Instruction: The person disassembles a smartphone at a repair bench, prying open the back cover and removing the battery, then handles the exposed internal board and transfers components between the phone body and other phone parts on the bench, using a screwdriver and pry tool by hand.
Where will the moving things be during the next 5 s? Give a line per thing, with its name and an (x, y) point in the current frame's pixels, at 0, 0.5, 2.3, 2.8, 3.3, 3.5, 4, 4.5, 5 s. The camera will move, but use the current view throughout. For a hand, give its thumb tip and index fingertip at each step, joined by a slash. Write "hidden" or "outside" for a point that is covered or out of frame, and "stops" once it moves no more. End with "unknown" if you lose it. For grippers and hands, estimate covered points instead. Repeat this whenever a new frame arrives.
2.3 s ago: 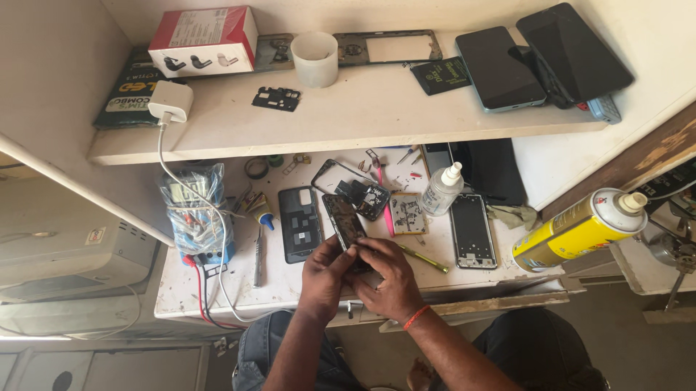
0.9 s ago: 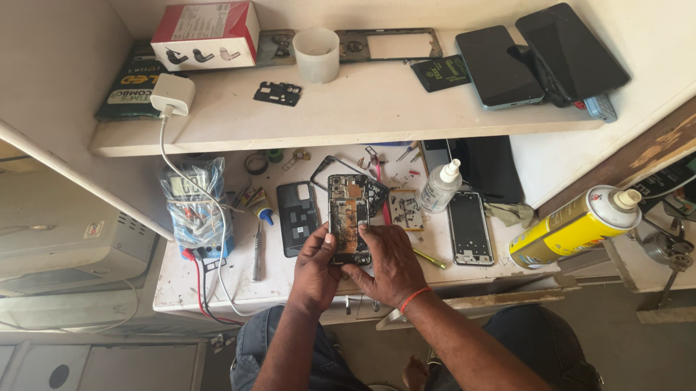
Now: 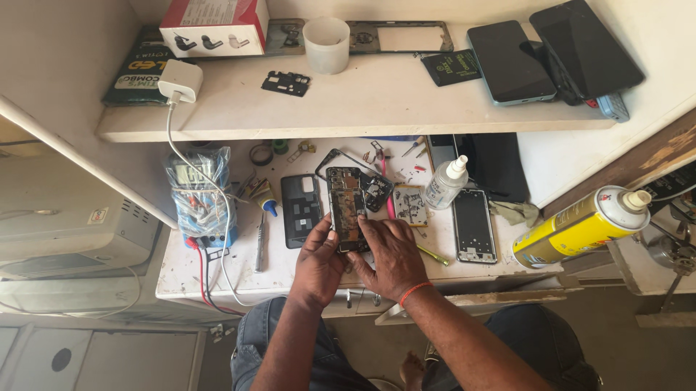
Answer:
opened black phone chassis with copper-brown interior: (347, 209) (345, 212) (331, 224) stops
blue phone mid-frame with orange flex cables: hidden hidden hidden hidden (347, 277) (342, 274) (331, 253) (319, 243) (297, 228)
blue phone back cover with black inner side: hidden hidden hidden hidden (345, 275) (340, 272) (359, 273) (413, 260) (461, 246)
left hand: (334, 234)/(337, 213) (346, 236)/(337, 218) (339, 259)/(330, 262) (340, 252)/(330, 260) (282, 234)/(322, 242) (283, 242)/(343, 254) (288, 261)/(326, 245) (280, 257)/(317, 230) (286, 260)/(292, 221)
right hand: (351, 255)/(363, 215) (350, 262)/(363, 221) outside/(239, 388) outside (374, 269)/(365, 238) (374, 257)/(370, 226) (393, 245)/(394, 229) (458, 248)/(457, 236) (505, 255)/(509, 239)

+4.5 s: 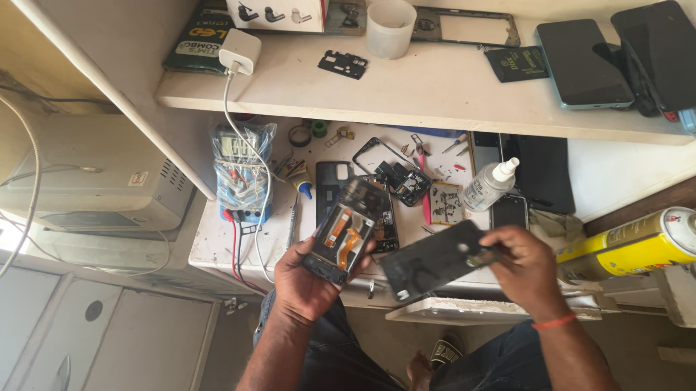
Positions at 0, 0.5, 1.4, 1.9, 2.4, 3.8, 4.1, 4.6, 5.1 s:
blue phone mid-frame with orange flex cables: (347, 231) (325, 213) (321, 210) (324, 210) (323, 209) (322, 209) (321, 210) (331, 215) (326, 212)
blue phone back cover with black inner side: (437, 261) (487, 252) (482, 235) stops
left hand: (308, 240)/(346, 218) (311, 244)/(321, 207) (322, 234)/(315, 204) (328, 237)/(318, 205) (323, 228)/(316, 207) (323, 229)/(317, 207) (322, 230)/(315, 207) (330, 231)/(327, 208) (323, 231)/(319, 208)
right hand: (486, 254)/(486, 241) (533, 268)/(539, 252) (500, 261)/(514, 245) (397, 256)/(403, 231) (387, 251)/(392, 223) (390, 251)/(391, 224) (390, 251)/(390, 224) (392, 251)/(396, 230) (394, 252)/(400, 233)

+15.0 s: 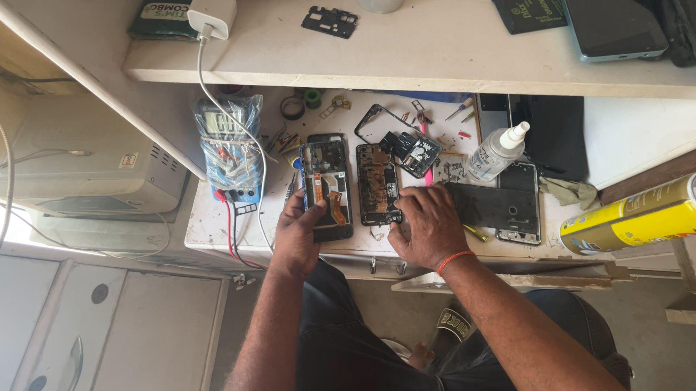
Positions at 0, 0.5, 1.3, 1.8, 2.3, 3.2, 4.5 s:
blue phone mid-frame with orange flex cables: (325, 188) (325, 188) (324, 188) (325, 188) (324, 188) (325, 183) (368, 193)
left hand: (322, 203)/(319, 189) (313, 198)/(318, 190) (316, 222)/(316, 188) (320, 216)/(317, 188) (320, 213)/(319, 188) (326, 203)/(321, 180) (360, 185)/(332, 166)
right hand: (397, 224)/(400, 205) (396, 225)/(399, 205) (397, 224)/(400, 205) (397, 223)/(399, 205) (397, 224)/(399, 206) (361, 250)/(351, 217) (399, 235)/(389, 201)

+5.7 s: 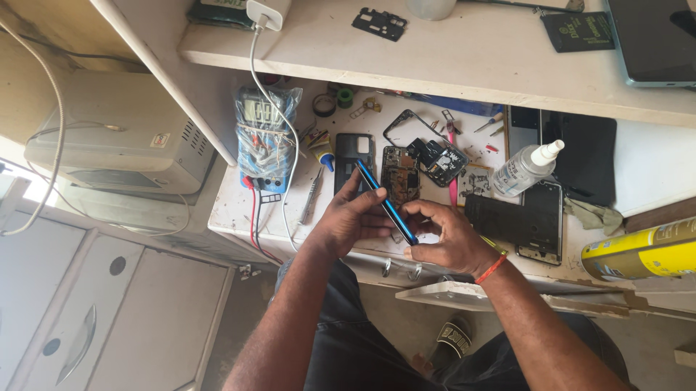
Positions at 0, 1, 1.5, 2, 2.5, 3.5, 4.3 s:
blue phone mid-frame with orange flex cables: (387, 202) (384, 206) (405, 190) (426, 171) (461, 160) stops
left hand: (381, 193)/(363, 169) (377, 199)/(371, 170) (362, 205)/(364, 173) (364, 205)/(370, 184) (349, 186)/(371, 179) (324, 177)/(364, 173) (334, 176)/(372, 178)
right hand: (406, 255)/(398, 220) (406, 260)/(398, 219) (424, 231)/(418, 203) (453, 209)/(448, 188) (472, 191)/(477, 183) (473, 198)/(485, 180) (393, 241)/(398, 238)

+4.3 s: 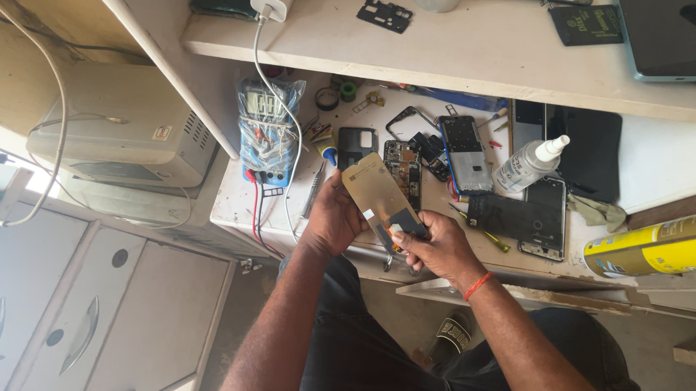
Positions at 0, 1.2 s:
phone display panel with gold backing: (384, 203) (432, 179)
right hand: (395, 237)/(400, 234) (431, 217)/(429, 213)

